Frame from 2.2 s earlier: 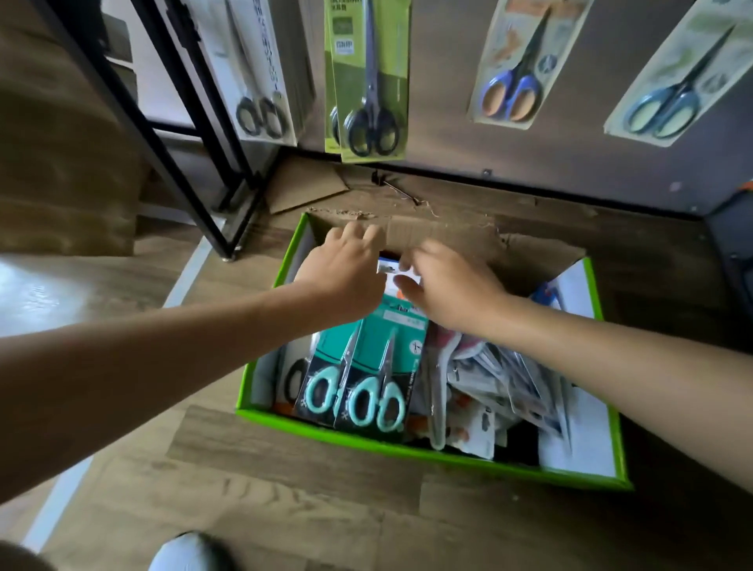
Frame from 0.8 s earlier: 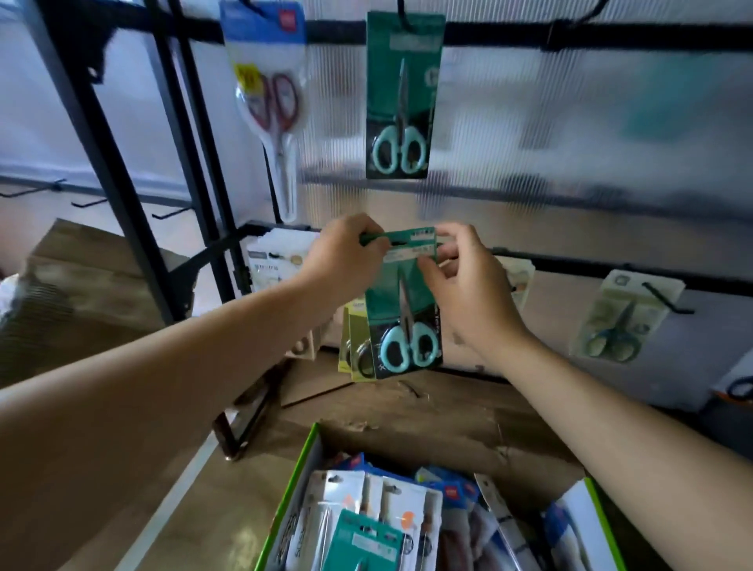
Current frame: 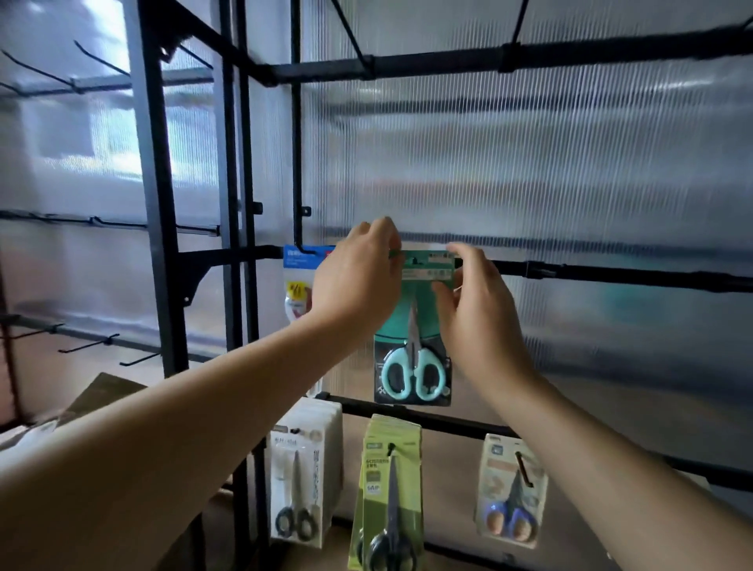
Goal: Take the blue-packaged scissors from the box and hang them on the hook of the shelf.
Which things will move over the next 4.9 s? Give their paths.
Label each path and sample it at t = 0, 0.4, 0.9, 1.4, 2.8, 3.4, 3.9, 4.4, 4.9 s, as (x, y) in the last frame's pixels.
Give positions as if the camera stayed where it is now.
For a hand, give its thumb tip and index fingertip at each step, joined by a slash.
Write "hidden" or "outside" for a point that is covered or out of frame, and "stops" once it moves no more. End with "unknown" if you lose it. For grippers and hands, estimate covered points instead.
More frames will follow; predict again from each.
teal-blue packaged scissors: (413, 327) (416, 327) (418, 322) (415, 310) (415, 310) (415, 310) (415, 310) hidden hidden
teal-blue packaged scissors: hidden hidden hidden hidden outside outside (392, 445) (410, 340) (419, 327)
left hand: (398, 244)/(396, 243) (397, 251)/(398, 243) (398, 275)/(401, 257) (398, 366)/(396, 319) outside (376, 541)/(376, 542) (367, 380)/(374, 379) (383, 267)/(388, 262) (386, 247)/(397, 244)
right hand: (436, 282)/(445, 245) (439, 274)/(449, 242) (438, 277)/(442, 252) (441, 369)/(454, 341) outside outside/(410, 535) (406, 416)/(408, 375) (436, 307)/(435, 260) (447, 282)/(441, 236)

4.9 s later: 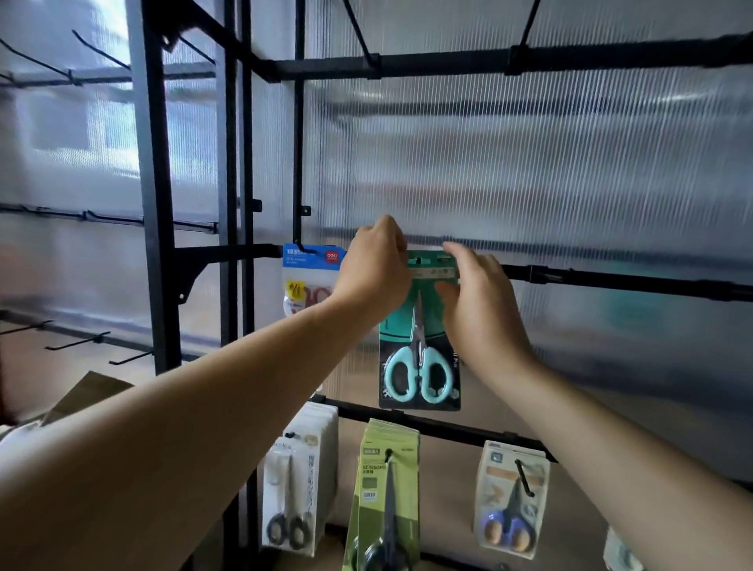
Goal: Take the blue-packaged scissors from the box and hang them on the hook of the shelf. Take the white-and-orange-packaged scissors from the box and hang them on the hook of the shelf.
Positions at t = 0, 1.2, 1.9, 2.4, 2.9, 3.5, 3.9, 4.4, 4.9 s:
left hand: (390, 246)/(401, 243) (401, 419)/(403, 374) outside outside outside outside outside (530, 560)/(522, 570) outside
right hand: (452, 283)/(446, 237) (445, 412)/(454, 370) outside outside outside outside outside outside outside

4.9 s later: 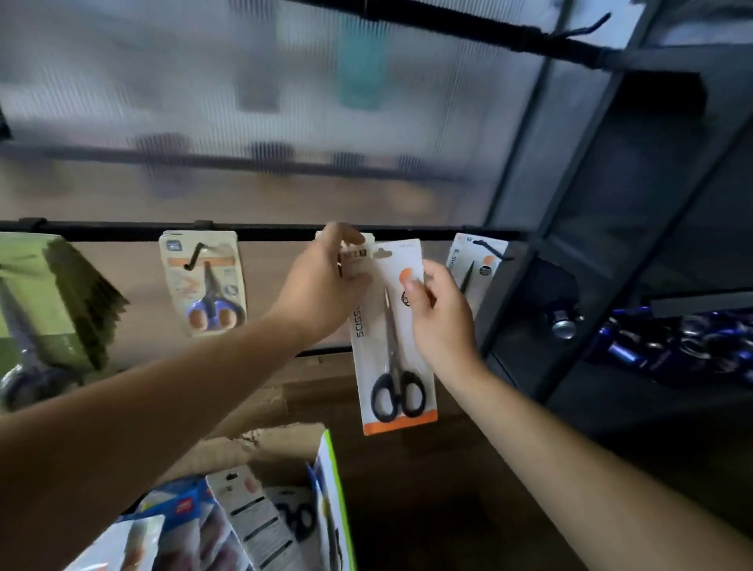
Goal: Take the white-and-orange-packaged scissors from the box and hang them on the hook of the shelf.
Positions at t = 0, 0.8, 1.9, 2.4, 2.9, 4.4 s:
white-and-orange packaged scissors: (392, 336) (515, 317) (470, 285) (464, 282) stops
left hand: (365, 266)/(363, 239) (482, 267)/(498, 241) (459, 265)/(461, 234) (451, 281)/(451, 250) (336, 364)/(339, 317) outside/(50, 536)
right hand: (409, 275)/(407, 268) (529, 266)/(518, 265) (488, 261)/(495, 261) (485, 272)/(494, 271) (353, 360)/(370, 347) outside/(126, 532)

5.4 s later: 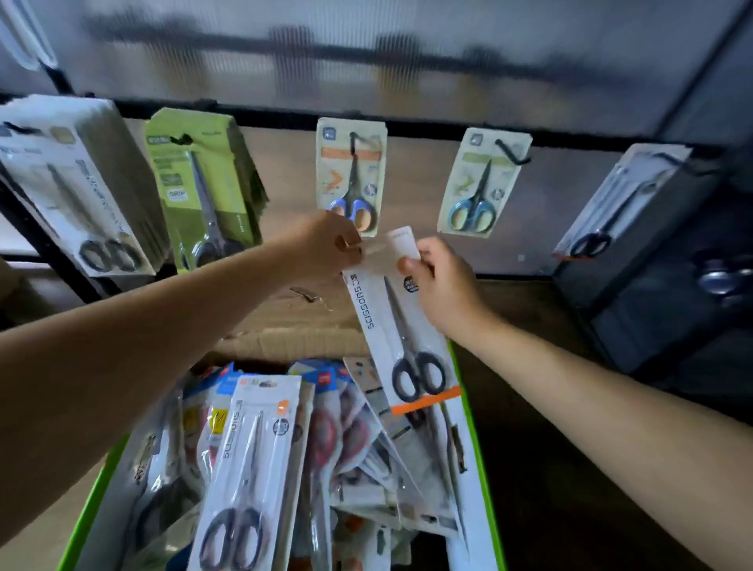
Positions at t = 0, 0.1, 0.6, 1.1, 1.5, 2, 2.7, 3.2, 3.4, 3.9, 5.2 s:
white-and-orange packaged scissors: (400, 320) (430, 303) (592, 250) (653, 257) (647, 251) (606, 223) (594, 224) stops
white-and-orange packaged scissors: (247, 477) (247, 477) (247, 477) (247, 477) (247, 477) (247, 477) (247, 477) (247, 477) (247, 477) (291, 421) (716, 246)
left hand: (362, 252)/(360, 249) (401, 223)/(399, 220) (614, 179)/(619, 150) (682, 200)/(701, 149) (655, 212)/(672, 163) (627, 207)/(654, 142) (414, 326)/(391, 273) (232, 426)/(230, 355) (240, 427)/(239, 357) (260, 362)/(260, 304) (675, 209)/(689, 141)
right hand: (405, 257)/(407, 260) (444, 234)/(447, 226) (654, 206)/(666, 171) (724, 207)/(727, 179) (697, 203)/(700, 176) (663, 191)/(672, 167) (409, 316)/(420, 268) (238, 439)/(265, 381) (252, 449)/(285, 379) (313, 350)/(302, 325) (739, 218)/outside

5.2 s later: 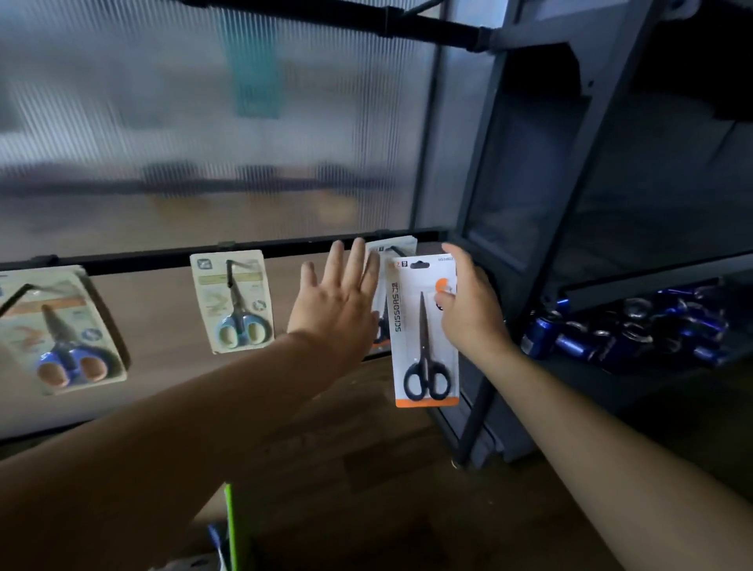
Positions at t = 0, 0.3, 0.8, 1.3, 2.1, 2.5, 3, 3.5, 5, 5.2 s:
white-and-orange packaged scissors: (424, 330) (430, 318) (413, 317) (388, 294) (294, 341) (294, 341) (294, 341) (294, 341) hidden hidden
white-and-orange packaged scissors: outside outside outside outside outside outside outside outside (414, 321) (410, 324)
left hand: (381, 303)/(372, 243) (408, 309)/(411, 254) (393, 313)/(399, 260) (375, 328)/(378, 274) outside outside outside outside (398, 308)/(409, 253) (398, 313)/(410, 258)
right hand: (448, 294)/(442, 246) (442, 276)/(442, 235) (423, 276)/(424, 240) (401, 289)/(432, 247) outside/(11, 532) outside outside (58, 534)/(52, 481) (436, 280)/(427, 237) (432, 284)/(424, 243)

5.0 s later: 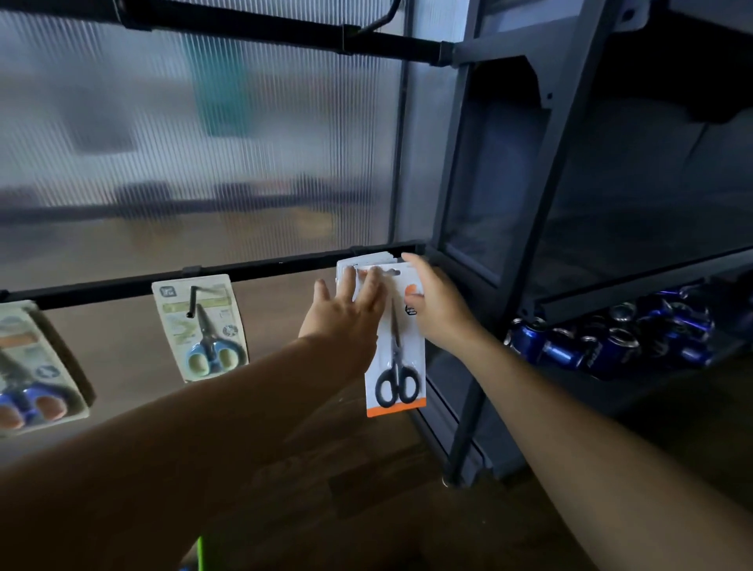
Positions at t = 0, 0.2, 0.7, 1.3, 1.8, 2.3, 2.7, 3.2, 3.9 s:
white-and-orange packaged scissors: (394, 339) (391, 342) (379, 325) (379, 303) stops
white-and-orange packaged scissors: outside outside outside outside outside outside outside outside (295, 396)
left hand: (374, 329)/(383, 271) (374, 333)/(384, 276) (366, 329)/(371, 278) (300, 395)/(300, 332) outside outside outside outside (258, 358)/(239, 284)
right hand: (413, 296)/(403, 253) (411, 301)/(400, 258) (401, 295)/(391, 248) (305, 380)/(339, 327) outside/(34, 537) outside outside (50, 562)/(61, 491) (308, 360)/(313, 295)

